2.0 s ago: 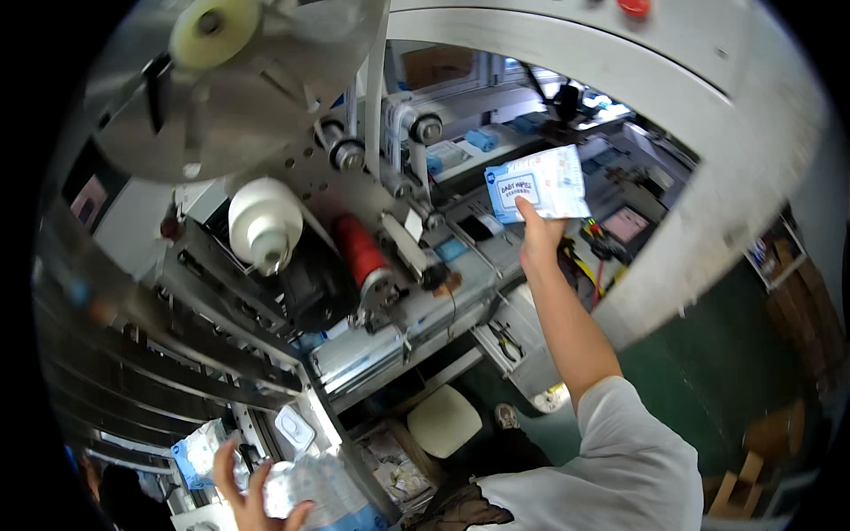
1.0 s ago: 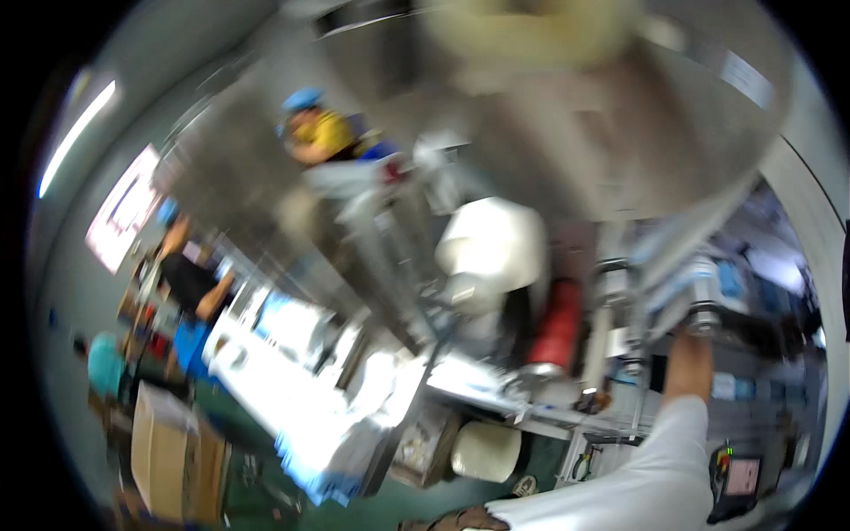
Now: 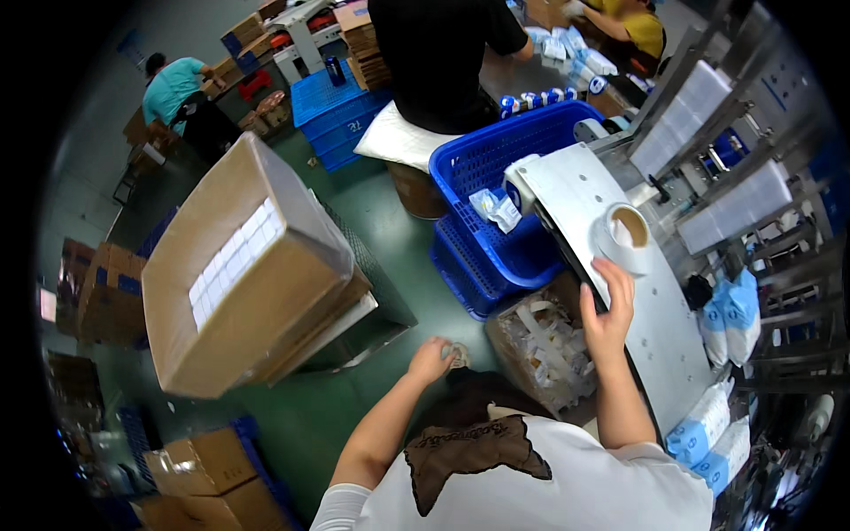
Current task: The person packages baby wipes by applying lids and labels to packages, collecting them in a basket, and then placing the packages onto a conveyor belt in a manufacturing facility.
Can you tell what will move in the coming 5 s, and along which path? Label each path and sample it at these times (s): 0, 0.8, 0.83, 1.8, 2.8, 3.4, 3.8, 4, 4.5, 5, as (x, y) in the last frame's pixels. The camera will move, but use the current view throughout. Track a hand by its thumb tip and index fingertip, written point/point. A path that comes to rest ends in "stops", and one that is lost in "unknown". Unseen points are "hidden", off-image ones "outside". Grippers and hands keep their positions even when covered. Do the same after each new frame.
blue and white baby wipes pack: (486, 204) (516, 223) (516, 224) (539, 249) (540, 194) (591, 264) (596, 250) (594, 258) (600, 266) (585, 258)
blue and white baby wipes pack: (505, 215) (505, 215) (505, 215) (562, 225) (587, 141) (578, 190) (582, 183) stops
roll of labels: (624, 236) (624, 236) (624, 236) (624, 236) (676, 319) stops
left hand: (454, 357)/(449, 345) (516, 204)/(516, 200) (521, 204)/(521, 199) (554, 227)/(553, 229) (533, 93)/(541, 103) (537, 166)/(534, 170) (566, 259)/(596, 214) (566, 274)/(596, 219) (569, 276)/(594, 220) (546, 266)/(584, 248)
right hand: (582, 290)/(591, 268) (531, 185)/(544, 180) (531, 183)/(546, 179) (524, 174)/(537, 179) (639, 324)/(666, 295) (611, 269)/(626, 262) (602, 275)/(611, 248) (622, 248)/(623, 238) (635, 230)/(625, 234) (618, 264)/(629, 238)

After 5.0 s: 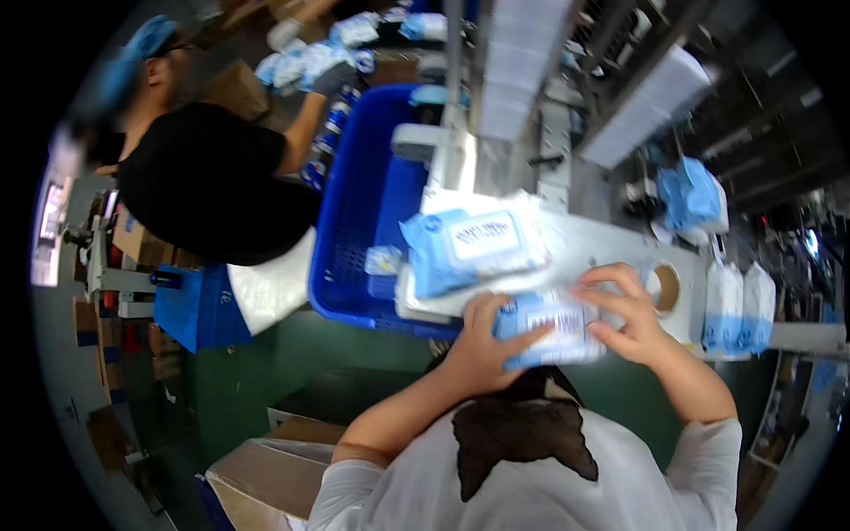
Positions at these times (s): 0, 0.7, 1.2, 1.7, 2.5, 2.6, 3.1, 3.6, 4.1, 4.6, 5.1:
blue and white baby wipes pack: (549, 329) (491, 288) (489, 283) (473, 290) (525, 274) (539, 282) (643, 311) hidden hidden hidden hidden
blue and white baby wipes pack: (475, 246) (444, 214) (416, 204) (418, 208) (464, 253) (475, 258) (585, 264) (587, 317) stops
blue and white baby wipes pack: (448, 160) (448, 160) (448, 160) (448, 160) (448, 160) (448, 160) (448, 160) (448, 160) (448, 160) (468, 174) (360, 166)
left hand: (520, 365)/(544, 331) (435, 255)/(402, 207) (415, 245)/(381, 202) (416, 249)/(384, 208) (431, 273)/(419, 238) (459, 297)/(446, 244) (554, 296)/(534, 238) (400, 209)/(399, 209) (427, 177)/(429, 176) (463, 197)/(458, 197) (371, 204)/(374, 193)
right hand: (589, 328)/(582, 290) (510, 253)/(508, 246) (499, 233)/(499, 240) (502, 326)/(470, 261) (531, 303)/(511, 292) (538, 311)/(525, 304) (640, 309)/(602, 291) (415, 237)/(414, 224) (412, 237)/(410, 235) (410, 233)/(409, 233) (413, 250)/(393, 225)

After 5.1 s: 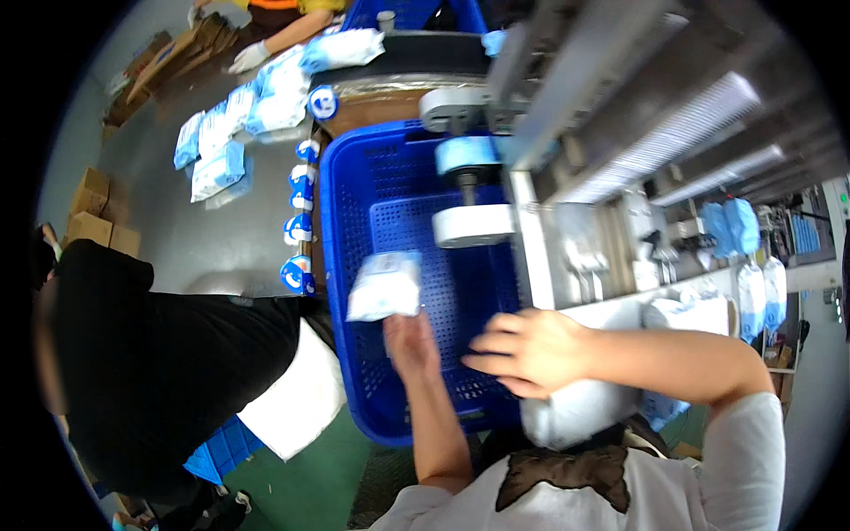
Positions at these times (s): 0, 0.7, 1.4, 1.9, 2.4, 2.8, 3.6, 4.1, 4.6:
blue and white baby wipes pack: (671, 358) (671, 358) (671, 358) (671, 358) (671, 358) (657, 341) (773, 297) (800, 281) hidden
blue and white baby wipes pack: (385, 285) (759, 450) (776, 406) hidden (812, 432) (787, 397) (817, 320) (803, 200) (757, 147)
left hand: (397, 315)/(390, 294) (621, 418)/(607, 403) (676, 396)/(708, 352) (710, 423)/(751, 418) (728, 424)/(765, 422) (686, 363)/(693, 335) (774, 342)/(771, 315) (813, 311)/(799, 290) (787, 286)/(791, 265)
right hand: (511, 381)/(476, 362) (722, 426)/(745, 375) (738, 351)/(724, 343) (792, 377)/(772, 373) (739, 414)/(759, 413) (742, 406)/(756, 346) (804, 320)/(801, 303) (784, 197)/(800, 199) (744, 141)/(744, 131)

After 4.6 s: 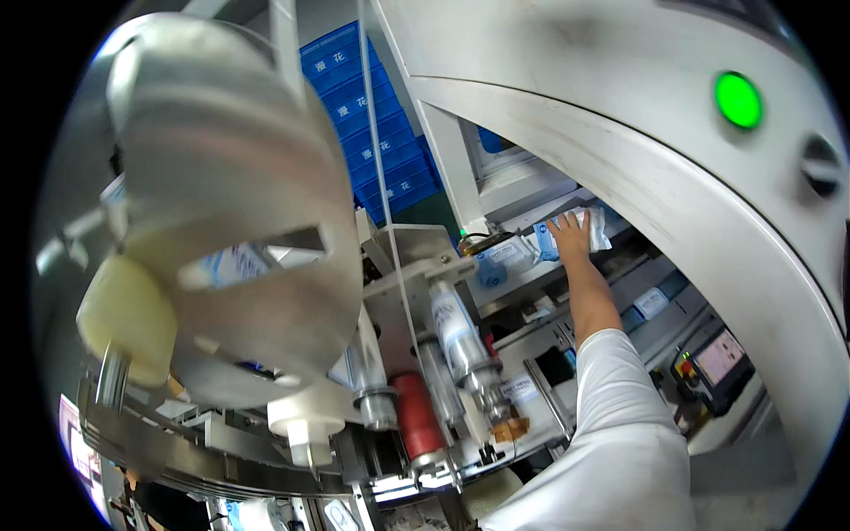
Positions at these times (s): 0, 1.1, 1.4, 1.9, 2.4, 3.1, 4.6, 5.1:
blue and white baby wipes pack: outside outside outside outside outside outside (585, 220) hidden
blue and white baby wipes pack: hidden (540, 525) (622, 333) (560, 224) hidden hidden hidden hidden
blue and white baby wipes pack: (571, 234) (553, 314) (553, 314) hidden hidden hidden hidden hidden
left hand: outside outside/(579, 519) outside outside outside outside outside outside
right hand: (560, 237)/(550, 221) outside/(559, 486) (616, 341)/(631, 322) (554, 227)/(584, 230) (532, 232)/(536, 231) (567, 413)/(563, 396) (575, 217)/(602, 221) (528, 240)/(530, 251)

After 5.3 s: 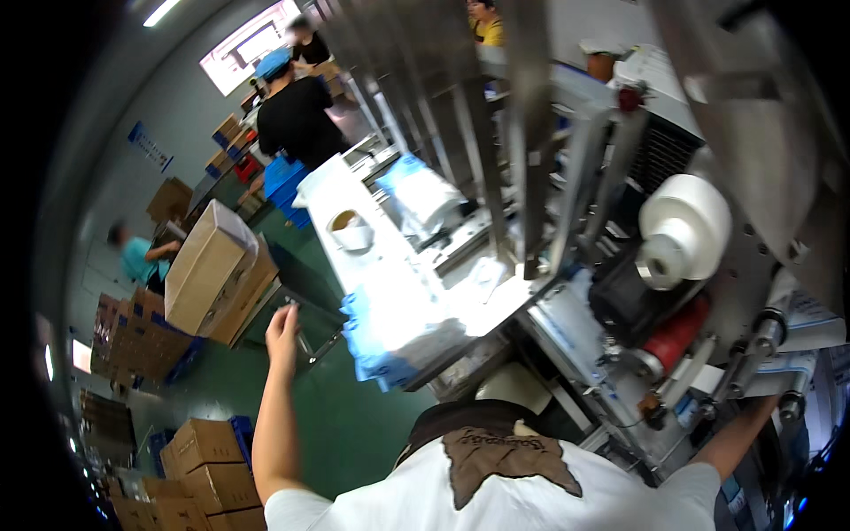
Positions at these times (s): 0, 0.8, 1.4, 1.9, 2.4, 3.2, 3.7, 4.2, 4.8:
stack of lidless wipes packs: (396, 325) (396, 325) (396, 325) (416, 324) (437, 447) hidden hidden hidden hidden
crumpled lidless wipes pack: (420, 190) (434, 189) (369, 175) (362, 260) (376, 387) hidden hidden hidden hidden
crumpled lidless wipes pack: hidden (442, 217) (401, 209) (406, 297) (402, 393) hidden hidden hidden hidden
left hand: (292, 309)/(296, 307) (421, 171)/(438, 188) (345, 166)/(379, 156) (348, 215)/(398, 250) (361, 332)/(416, 354) unknown
right hand: (802, 378)/(794, 380) (489, 385)/(503, 374) (470, 367)/(486, 353) (443, 335)/(475, 340) (445, 465)/(492, 437) unknown

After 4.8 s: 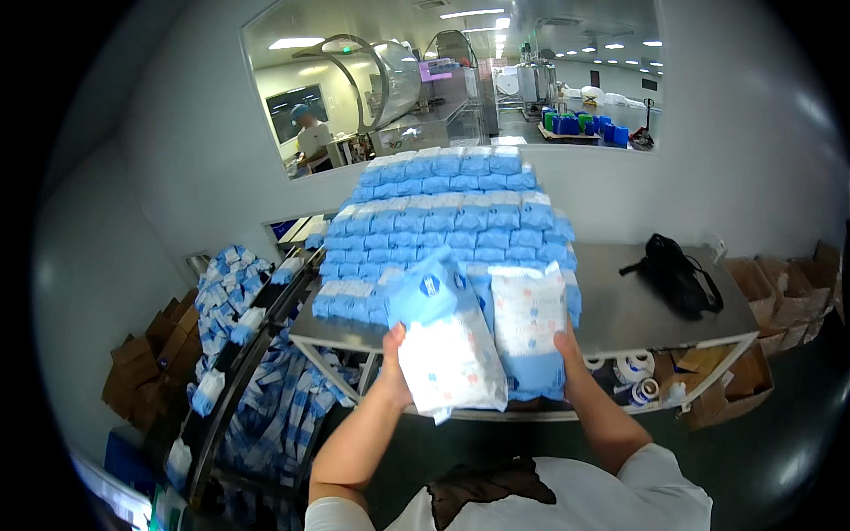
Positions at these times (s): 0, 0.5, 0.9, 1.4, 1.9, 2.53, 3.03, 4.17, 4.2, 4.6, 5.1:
stack of lidless wipes packs: (521, 329) (488, 136) (505, 155) (458, 127) hidden hidden hidden hidden hidden hidden hidden
crumpled lidless wipes pack: (442, 335) (442, 107) (438, 134) (336, 220) (262, 360) (253, 328) (250, 323) (241, 326) (245, 324) (283, 249) (321, 231)
crumpled lidless wipes pack: (479, 312) (450, 135) (455, 142) (360, 195) (273, 333) (248, 296) (252, 296) (304, 223) (304, 223) (304, 223) hidden
left hand: (394, 322)/(453, 317) (424, 98)/(449, 101) (420, 133)/(439, 126) (312, 222)/(331, 206) (242, 367)/(256, 355) (237, 333)/(254, 329) (234, 327)/(247, 325) (232, 322)/(240, 330) (234, 320)/(241, 327) (254, 258)/(257, 265) (255, 328)/(249, 330)
right hand: (560, 334)/(548, 303) (500, 111)/(486, 122) (508, 129)/(521, 124) (457, 134)/(453, 117) (430, 159)/(426, 141) (266, 316)/(268, 319) (262, 309)/(269, 317) (287, 248)/(287, 250) (280, 250)/(279, 252) (283, 246)/(282, 252) (312, 235)/(330, 239)

